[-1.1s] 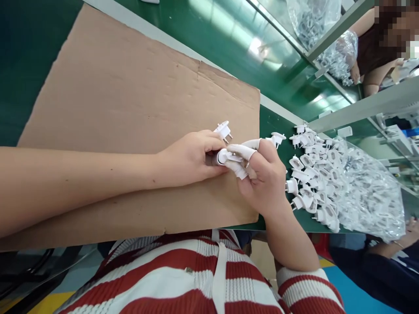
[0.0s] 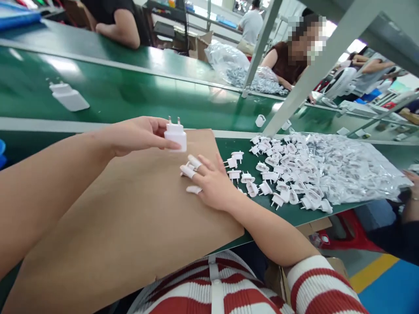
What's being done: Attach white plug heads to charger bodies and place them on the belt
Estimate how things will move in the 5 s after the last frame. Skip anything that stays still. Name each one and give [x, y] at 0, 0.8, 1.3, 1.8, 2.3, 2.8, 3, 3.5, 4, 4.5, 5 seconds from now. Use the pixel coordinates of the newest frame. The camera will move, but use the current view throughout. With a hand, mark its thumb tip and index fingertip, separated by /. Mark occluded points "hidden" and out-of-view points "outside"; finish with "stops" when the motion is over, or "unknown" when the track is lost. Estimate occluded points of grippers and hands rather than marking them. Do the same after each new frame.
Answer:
white charger body: [175, 140] [106, 107] [106, 107] [106, 107] [106, 107] [106, 107] [106, 107] hidden hidden hidden hidden
white two-pin plug head: [174, 128] [190, 99] [190, 99] [190, 99] [190, 99] hidden hidden hidden hidden hidden hidden
white charger body: [260, 121] [260, 121] [260, 121] [235, 116] [195, 160] [189, 186] [188, 187] [186, 188] [186, 172] [171, 110] [161, 113]
white two-pin plug head: [190, 167] [193, 186] [196, 199] [197, 200] [205, 178] [183, 182] [181, 184] [178, 186] [186, 166] [168, 103] [158, 104]
white charger body: hidden hidden hidden [251, 119] [251, 119] [251, 119] [251, 119] [251, 119] [251, 119] [251, 119] [205, 115]
white two-pin plug head: [216, 179] [216, 179] [216, 179] [216, 179] [216, 179] [216, 179] [216, 179] [216, 179] [216, 179] [211, 186] [212, 165]
left hand: [182, 147]/[182, 140] [181, 121]/[174, 91] [211, 113]/[207, 109] [233, 122]/[229, 119] [194, 166]/[192, 155] [202, 190]/[202, 189] [201, 190]/[200, 191] [202, 190]/[199, 192] [201, 177]/[199, 171] [185, 112]/[164, 105] [219, 122]/[208, 111]
right hand: [192, 184]/[183, 170] [185, 200]/[182, 194] [199, 208]/[193, 199] [201, 201]/[195, 198] [200, 181]/[199, 172] [210, 182]/[195, 177] [209, 183]/[196, 185] [211, 179]/[202, 185] [217, 178]/[205, 157] [219, 185]/[206, 186] [212, 163]/[212, 158]

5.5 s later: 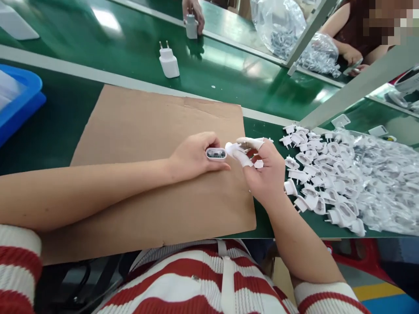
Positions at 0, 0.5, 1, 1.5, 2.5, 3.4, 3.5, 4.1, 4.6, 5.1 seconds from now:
white charger body: [216, 154] [228, 167] [222, 167] [222, 168] [219, 167] [214, 159] [215, 159] [208, 136] [204, 69] [193, 67]
white two-pin plug head: [231, 149] [223, 154] [206, 157] [201, 159] [204, 162] [199, 165] [203, 158] [203, 121] [203, 58] [190, 53]
white charger body: hidden hidden hidden hidden [269, 101] [269, 101] [269, 101] [269, 101] [269, 101] [257, 94]
white two-pin plug head: hidden hidden hidden hidden hidden hidden hidden hidden [264, 146] [257, 132]
left hand: [231, 167]/[215, 154] [220, 174]/[221, 162] [218, 169]/[219, 167] [217, 169]/[215, 169] [217, 170]/[213, 171] [208, 157]/[220, 150] [213, 160]/[220, 152] [215, 141]/[210, 135] [212, 78]/[192, 71] [252, 107]/[255, 95]
right hand: [236, 154]/[237, 143] [226, 160]/[234, 142] [224, 163]/[213, 148] [220, 161]/[210, 155] [222, 162]/[220, 167] [226, 163]/[220, 149] [224, 163]/[222, 148] [262, 147]/[259, 132] [271, 154]/[262, 141] [259, 138]/[264, 122]

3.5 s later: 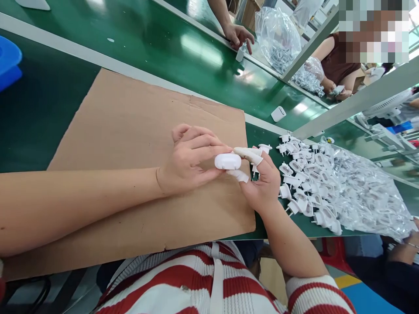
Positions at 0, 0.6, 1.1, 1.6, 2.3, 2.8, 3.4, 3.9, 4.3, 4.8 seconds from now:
white charger body: [227, 161] [229, 139] [227, 74] [219, 73] [219, 73] [219, 73] hidden hidden hidden hidden
white two-pin plug head: [228, 161] [230, 126] [228, 64] [219, 60] [219, 60] hidden hidden hidden hidden hidden
white charger body: [278, 113] [278, 113] [278, 113] [264, 104] [233, 162] [225, 160] [224, 164] [217, 163] [212, 163] [212, 168]
white two-pin plug head: hidden hidden [279, 152] [281, 141] [253, 154] [237, 156] [224, 158] [214, 160] [214, 162] [218, 166]
left hand: [225, 162]/[232, 155] [225, 144]/[218, 137] [221, 82]/[201, 72] [253, 114]/[256, 103] [233, 173]/[232, 149] [230, 170]/[228, 164] [231, 172]/[226, 168] [229, 172]/[222, 169] stops
right hand: [235, 166]/[235, 152] [265, 153]/[262, 138] [270, 160]/[263, 147] [267, 145]/[271, 130] [248, 154]/[247, 146] [243, 154]/[244, 151] [237, 159]/[235, 149] [233, 160]/[227, 152] [234, 161]/[225, 155] [233, 163]/[225, 155]

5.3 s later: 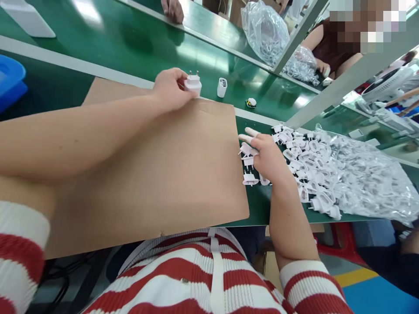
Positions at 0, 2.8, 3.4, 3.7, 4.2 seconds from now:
white charger body: [193, 88] hidden [63, 25] [63, 25] hidden
white two-pin plug head: [193, 79] hidden [42, 2] [42, 2] hidden
white charger body: [222, 87] [222, 87] [222, 87] [222, 87] [212, 151]
white two-pin plug head: hidden hidden [230, 139] [231, 145] [224, 155]
left hand: [200, 97]/[191, 85] outside [208, 100]/[202, 99] [208, 166]/[214, 132] [217, 157]/[220, 152]
right hand: [258, 154]/[243, 148] [230, 165]/[239, 160] [238, 140]/[238, 129] [228, 146]/[233, 136] [230, 151]/[219, 141]

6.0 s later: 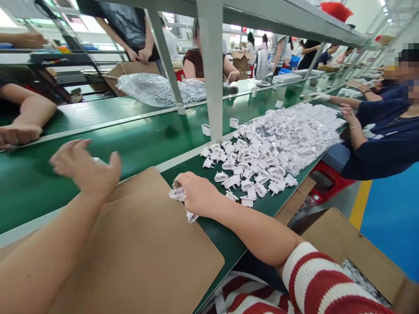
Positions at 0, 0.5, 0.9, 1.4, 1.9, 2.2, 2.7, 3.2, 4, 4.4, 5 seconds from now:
white two-pin plug head: [71, 176] [29, 178] [29, 178] [29, 178] [29, 178] hidden hidden hidden hidden hidden hidden
white charger body: [206, 130] [198, 132] [187, 137] [117, 242] [96, 262] [71, 285] [54, 300] [41, 312] outside stops
white two-pin plug head: [177, 194] [168, 201] [159, 209] [144, 223] [127, 232] [116, 252] [112, 256] [127, 246] outside stops
white charger body: [234, 123] [234, 123] [234, 123] [234, 123] [234, 123] [234, 123] [234, 123] [234, 123] [234, 123] [177, 141] [163, 202]
white two-pin plug head: hidden hidden hidden hidden hidden hidden hidden hidden [186, 198] [174, 211] [171, 211]
left hand: [123, 154]/[97, 141] [204, 135]/[195, 128] [185, 142]/[181, 133] [155, 224]/[154, 199] [159, 235]/[159, 226] [156, 236]/[157, 234] [155, 237]/[155, 238] [156, 236]/[153, 239] [114, 157]/[89, 161] [173, 152]/[168, 145] [147, 224]/[141, 213]
right hand: [188, 199]/[177, 191] [185, 217]/[170, 209] [178, 205]/[169, 201] [144, 227]/[146, 208] [154, 220]/[142, 214] [151, 228]/[135, 230] [151, 226]/[135, 233] [161, 221]/[149, 225] [203, 194]/[191, 195] [190, 209]/[180, 203] [173, 216]/[160, 206]

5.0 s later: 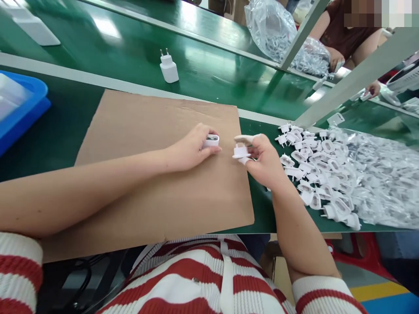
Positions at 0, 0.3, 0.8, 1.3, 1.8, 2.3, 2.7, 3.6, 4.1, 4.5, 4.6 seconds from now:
white charger body: [211, 140] [211, 148] [211, 151] [209, 153] [206, 154] [202, 154] [206, 154] [211, 150] [187, 73] [174, 73] [174, 73]
white two-pin plug head: [241, 153] [234, 144] [237, 144] [204, 145] [202, 150] [206, 153] [212, 153] [213, 143] [183, 63] [170, 60] [170, 60]
white charger body: hidden hidden [255, 111] [255, 111] [255, 111] [255, 111] [255, 111] [255, 111] [255, 111] [240, 87] [252, 86]
white two-pin plug head: hidden hidden hidden hidden hidden hidden hidden hidden [261, 150] [257, 144] [260, 138]
left hand: [220, 147]/[216, 136] [218, 159]/[216, 148] [218, 161]/[218, 153] [217, 161]/[215, 156] [216, 161]/[214, 160] [216, 161]/[215, 160] [217, 163]/[213, 163] [219, 156]/[217, 150] [208, 74]/[186, 66] [238, 99]/[230, 87] [243, 99]/[240, 86]
right hand: [240, 158]/[236, 142] [234, 151]/[239, 127] [237, 146]/[235, 129] [221, 150]/[215, 138] [222, 149]/[213, 144] [220, 152]/[214, 148] [220, 155]/[212, 150] [224, 154]/[226, 136] [260, 157]/[255, 144] [258, 148]/[249, 137] [262, 142]/[253, 132]

